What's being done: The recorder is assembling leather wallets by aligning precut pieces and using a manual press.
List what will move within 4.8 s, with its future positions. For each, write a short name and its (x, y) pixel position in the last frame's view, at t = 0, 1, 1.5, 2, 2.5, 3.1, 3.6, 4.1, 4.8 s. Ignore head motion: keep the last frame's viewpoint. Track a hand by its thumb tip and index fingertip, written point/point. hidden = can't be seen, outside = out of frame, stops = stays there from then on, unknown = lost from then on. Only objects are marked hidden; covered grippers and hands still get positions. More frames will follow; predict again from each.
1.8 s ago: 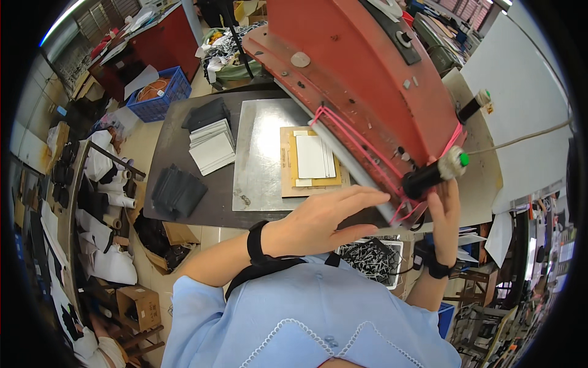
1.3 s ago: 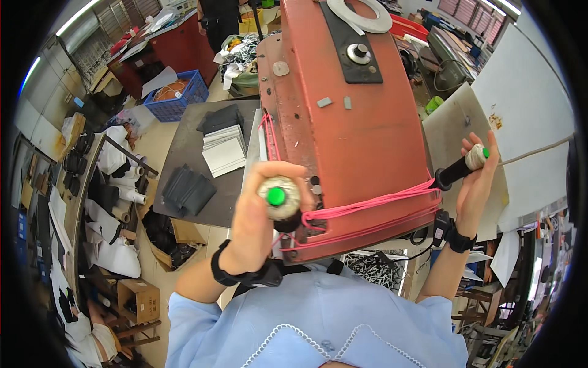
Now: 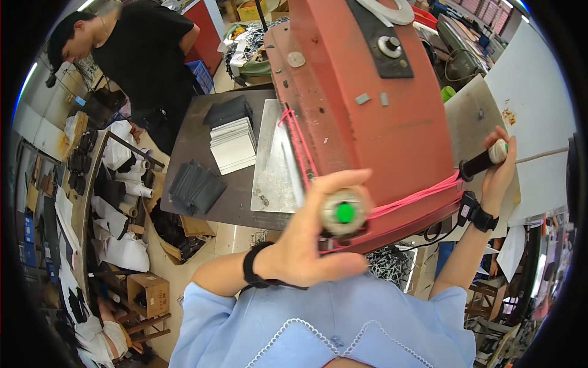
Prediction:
red press swing arm: (372, 115) (388, 50) stops
black and white card wallet: hidden (337, 157) (347, 153) (338, 177) (348, 182) (343, 170) (351, 186) (332, 183) (317, 181)
thin leather trim strip: hidden hidden hidden (349, 162) (335, 208) hidden hidden hidden hidden
left hand: (360, 268)/(358, 171) (335, 180)/(332, 170) (319, 160)/(313, 138) (334, 180)/(330, 136) (337, 198)/(344, 158) (323, 164)/(323, 149) (331, 179)/(332, 165) (313, 174)/(318, 167) (296, 173)/(302, 163)
right hand: (512, 139)/(500, 126) (387, 177)/(388, 159) (368, 158)/(362, 156) (356, 184)/(354, 172) (357, 222)/(351, 213) (412, 277)/(419, 267) (351, 246)/(353, 245) (341, 251)/(339, 246) (307, 247)/(310, 250)

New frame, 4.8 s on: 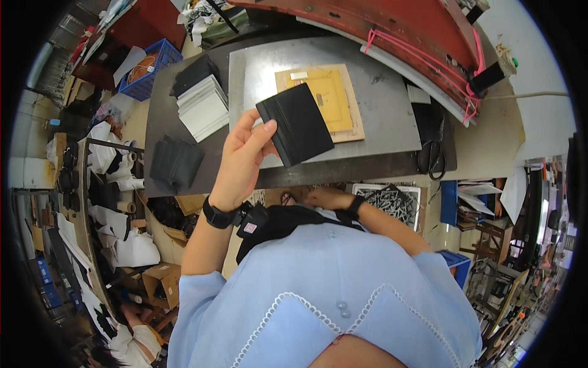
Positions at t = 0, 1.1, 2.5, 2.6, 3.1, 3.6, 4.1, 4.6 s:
black and white card wallet: (296, 125) (310, 142) (187, 162) (188, 163) (194, 160) hidden hidden hidden
stack of black card wallets: (175, 163) (175, 163) (183, 162) (184, 162) (194, 160) (187, 152) (189, 157) (202, 161)
left hand: (270, 122)/(276, 109) (287, 144)/(286, 118) (187, 167)/(153, 154) (188, 168)/(155, 156) (194, 166)/(171, 160) (188, 169)/(161, 147) (185, 175)/(163, 139) (193, 183)/(172, 151)
right hand: (305, 202)/(309, 204) (338, 146)/(337, 130) (304, 158)/(296, 153) (298, 161)/(290, 157) (285, 166)/(277, 162) (290, 165)/(282, 159) (237, 178)/(227, 146) (210, 182)/(202, 144)

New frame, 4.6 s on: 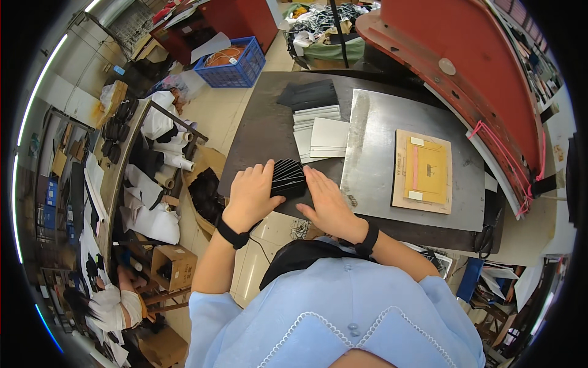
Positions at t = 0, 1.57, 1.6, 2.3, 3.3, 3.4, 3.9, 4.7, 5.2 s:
black and white card wallet: (330, 138) (306, 118) (300, 115) (444, 177) (425, 170) stops
stack of black card wallets: (288, 179) (245, 168) stops
left hand: (280, 200)/(271, 162) (290, 132)/(289, 137) (281, 129)/(284, 135) (391, 180)/(389, 174) (405, 183)/(409, 167) (405, 181)/(409, 165) (406, 184)/(410, 166) (408, 181)/(414, 167) (407, 179)/(414, 166)
right hand: (300, 206)/(307, 168) (397, 221)/(394, 206) (398, 222)/(395, 206) (450, 190)/(443, 189) (432, 178)/(433, 173) (434, 178)/(435, 173) (434, 177)/(435, 172) (432, 178)/(437, 172) (422, 180)/(418, 158)

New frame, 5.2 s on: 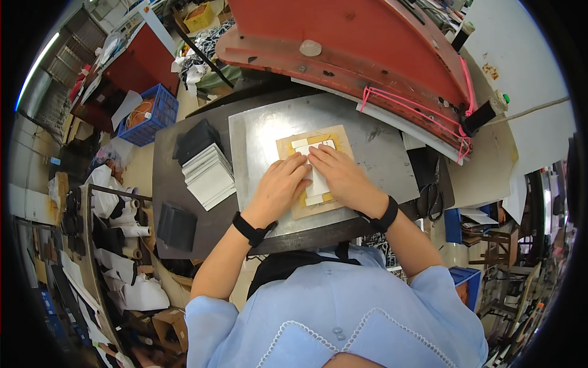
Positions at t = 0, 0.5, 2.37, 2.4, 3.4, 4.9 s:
red press swing arm: (358, 46) (358, 46) (358, 46) (358, 46) (359, 40) (333, 119)
left hand: (307, 183)/(309, 168) (307, 181)/(309, 167) (310, 190)/(307, 178) (310, 189)/(307, 177) (302, 178)/(298, 167) (221, 269)/(269, 241)
right hand: (326, 176)/(312, 157) (330, 191)/(323, 172) (327, 183)/(319, 164) (329, 184)/(321, 165) (477, 108)/(490, 99) (506, 129)/(486, 103)

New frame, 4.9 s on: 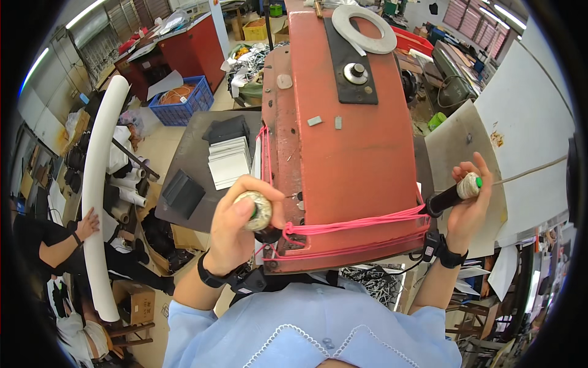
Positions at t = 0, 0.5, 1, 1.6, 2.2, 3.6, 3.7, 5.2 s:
red press swing arm: (347, 138) (339, 147) (341, 143) (369, 126) (384, 101) (384, 86) stops
black and white card wallet: hidden hidden hidden hidden (326, 182) (342, 211) (347, 214) (222, 194)
left hand: (237, 194)/(276, 196) (238, 209)/(262, 202) (205, 215)/(264, 206) (367, 251)/(390, 216) (322, 203)/(320, 192) (324, 214)/(325, 196) (327, 213)/(323, 201) (208, 202)/(205, 192)
right hand: (489, 175)/(476, 154) (468, 185)/(455, 182) (482, 179)/(462, 165) (467, 197)/(452, 173) (461, 179)/(481, 170) (383, 205)/(366, 207) (395, 210)/(380, 208) (343, 220)/(339, 216)

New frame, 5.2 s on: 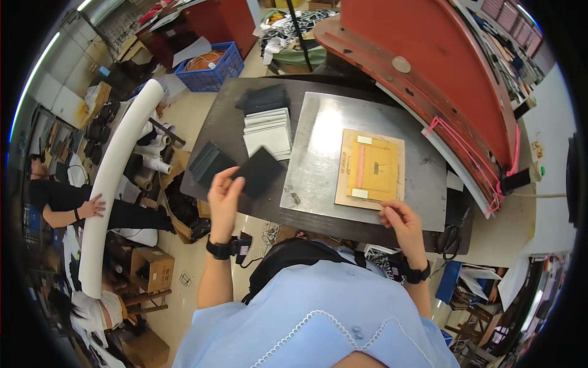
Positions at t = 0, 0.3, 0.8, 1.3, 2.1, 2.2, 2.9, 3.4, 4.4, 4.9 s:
black and white card wallet: (257, 172) (222, 169) hidden hidden hidden hidden hidden hidden hidden hidden
black and white card wallet: (269, 142) (269, 142) (270, 145) (311, 158) (348, 208) (349, 209) (374, 200) (374, 168) stops
black and white card wallet: hidden hidden hidden hidden (358, 179) (357, 178) (274, 146) stops
left hand: (241, 180)/(237, 168) (217, 173)/(203, 160) (258, 155)/(255, 134) (291, 156)/(286, 155) (334, 189)/(342, 188) (334, 188)/(341, 184) (361, 195)/(359, 189) (345, 171)/(347, 158) (353, 181)/(359, 163) (354, 184)/(361, 161)
right hand: (387, 210)/(383, 205) (391, 204)/(385, 200) (392, 211)/(387, 206) (365, 202)/(361, 189) (369, 214)/(375, 194) (372, 215)/(378, 201) (391, 194)/(385, 192) (391, 173)/(389, 173) stops

